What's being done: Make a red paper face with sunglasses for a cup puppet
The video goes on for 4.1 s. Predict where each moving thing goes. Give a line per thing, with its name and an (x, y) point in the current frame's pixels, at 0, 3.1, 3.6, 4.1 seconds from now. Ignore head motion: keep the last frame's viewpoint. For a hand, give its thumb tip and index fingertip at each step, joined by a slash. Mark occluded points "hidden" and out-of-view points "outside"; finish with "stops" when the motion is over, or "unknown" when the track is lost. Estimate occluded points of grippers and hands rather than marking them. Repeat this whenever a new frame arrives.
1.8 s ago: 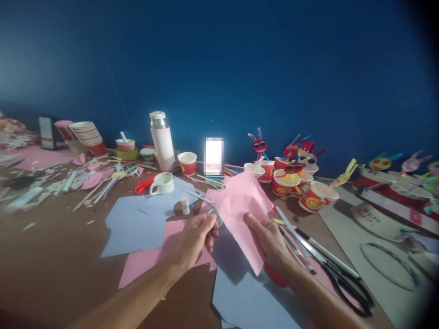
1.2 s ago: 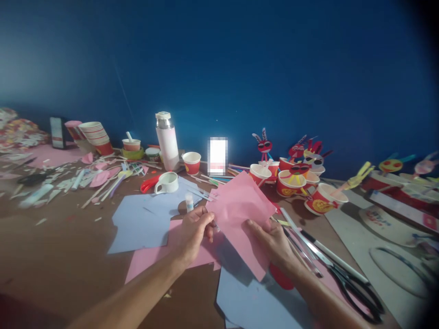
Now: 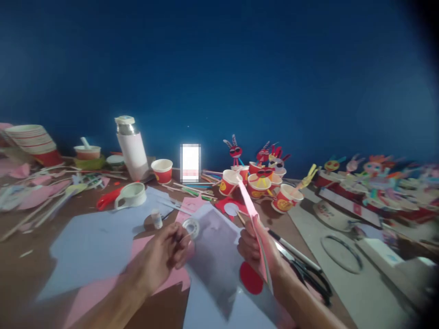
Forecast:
pink paper sheet with green stripe: (254, 224) (269, 235) (235, 255) (227, 257)
right hand: (252, 218)/(251, 238) (280, 220)/(284, 233) (262, 266)/(254, 261) (241, 288)/(232, 279)

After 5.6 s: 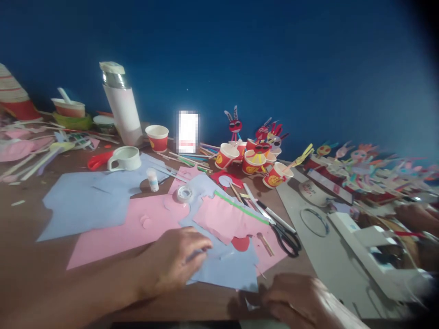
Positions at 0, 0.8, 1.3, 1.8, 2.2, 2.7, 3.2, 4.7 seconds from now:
left hand: (210, 259)/(216, 261) (205, 237)/(212, 238) (201, 225)/(203, 229) (196, 221)/(200, 227) (162, 207)/(161, 214) (142, 219)/(139, 231) (68, 279)/(80, 284) (232, 225)/(223, 229)
right hand: (267, 287)/(261, 296) (227, 245)/(225, 252) (220, 244)/(223, 252) (244, 258)/(238, 259) (226, 237)/(220, 241) (235, 228)/(230, 234) (229, 238)/(225, 244) (229, 232)/(227, 235)

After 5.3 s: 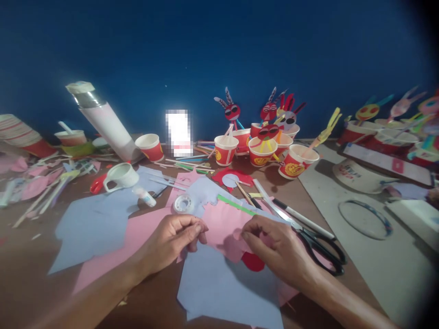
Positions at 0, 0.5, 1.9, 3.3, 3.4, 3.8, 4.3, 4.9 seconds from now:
pink paper sheet with green stripe: (232, 225) (227, 228) (242, 215) (241, 197) stops
red paper circle: (253, 261) (253, 261) (253, 261) (231, 251) (204, 245) (194, 248) stops
white glue stick: (145, 196) (145, 196) (145, 196) (145, 196) (145, 196) (145, 196) (145, 196) (144, 211)
small pink paper circle: (237, 234) hidden hidden (254, 220) (249, 221) (218, 233) (163, 246) (141, 242)
left hand: (202, 225)/(206, 235) (176, 231)/(184, 232) (225, 227)/(225, 231) (223, 240)/(223, 241) (201, 233)/(201, 236) (186, 234)/(190, 244) (157, 235)/(163, 255) (121, 204)/(124, 214)
right hand: (247, 232)/(247, 241) (254, 215)/(252, 219) (267, 213)/(262, 215) (261, 221)/(258, 224) (257, 222)/(254, 225) (223, 229)/(225, 237) (175, 245)/(169, 246) (142, 201)/(141, 193)

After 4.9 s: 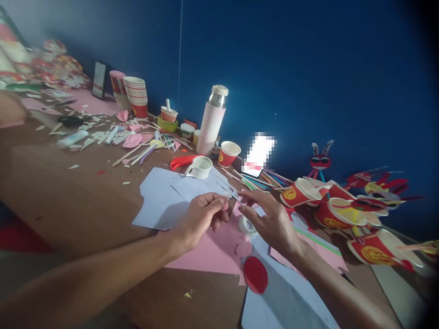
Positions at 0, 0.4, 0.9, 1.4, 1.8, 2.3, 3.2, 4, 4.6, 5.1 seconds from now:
white glue stick: (224, 211) (224, 223) (225, 241) (242, 229) (247, 220) (251, 234) (295, 241) (288, 241) (277, 234) (269, 233)
small pink paper circle: (244, 249) hidden hidden hidden hidden hidden hidden (275, 241) (265, 223) hidden
left hand: (226, 199)/(225, 209) (207, 177)/(212, 185) (244, 218)/(238, 231) (265, 213)/(257, 222) (267, 204)/(264, 213) (268, 209)/(263, 221) (278, 225)/(271, 233) (291, 241)/(287, 247) (279, 223)/(274, 228) (302, 258)/(301, 261)
right hand: (240, 206)/(239, 197) (225, 201)/(226, 196) (245, 262)/(237, 262) (291, 249)/(289, 235) (283, 241)/(287, 240) (274, 266)/(274, 247) (305, 248)/(293, 242) (290, 249)/(289, 253) (300, 245)/(281, 245) (285, 254)/(284, 231)

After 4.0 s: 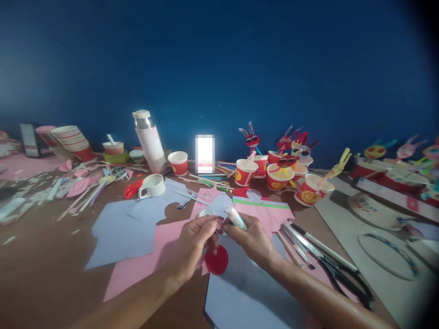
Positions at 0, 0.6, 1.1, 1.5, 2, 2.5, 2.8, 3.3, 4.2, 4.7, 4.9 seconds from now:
white glue stick: (236, 219) (227, 217) (219, 220) (216, 218) (216, 218) (217, 219) (218, 221) (217, 218) (224, 219) (229, 220) (225, 221)
small pink paper circle: (219, 225) (206, 213) hidden hidden hidden hidden hidden hidden (207, 214) stops
left hand: (218, 220)/(223, 226) (206, 210)/(208, 215) (226, 230)/(231, 232) (217, 224)/(224, 229) (216, 222)/(222, 226) (217, 225)/(223, 230) (218, 225)/(225, 228) (219, 224)/(224, 232) (210, 215)/(216, 210) (212, 222)/(220, 211) (212, 223)/(219, 212)
right hand: (226, 226)/(226, 230) (227, 220)/(222, 226) (223, 232)/(222, 213) (229, 221)/(227, 244) (228, 222)/(227, 245) (226, 226)/(229, 243) (231, 218)/(234, 249) (224, 224)/(223, 234) (233, 229)/(225, 217) (235, 227)/(227, 215) (235, 230)/(224, 218)

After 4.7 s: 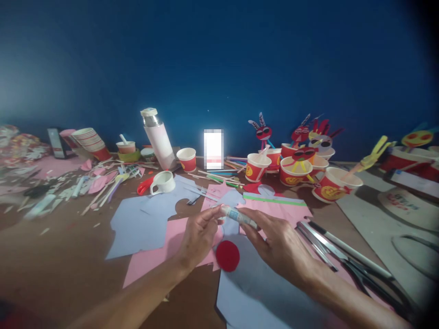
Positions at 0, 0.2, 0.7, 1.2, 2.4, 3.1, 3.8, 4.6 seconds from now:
right hand: (246, 224)/(237, 212) (246, 228)/(234, 214) (248, 221)/(241, 212) (247, 217)/(240, 211) (245, 220)/(240, 213) (250, 216)/(244, 209) (249, 214)/(244, 210) (248, 219)/(241, 215)

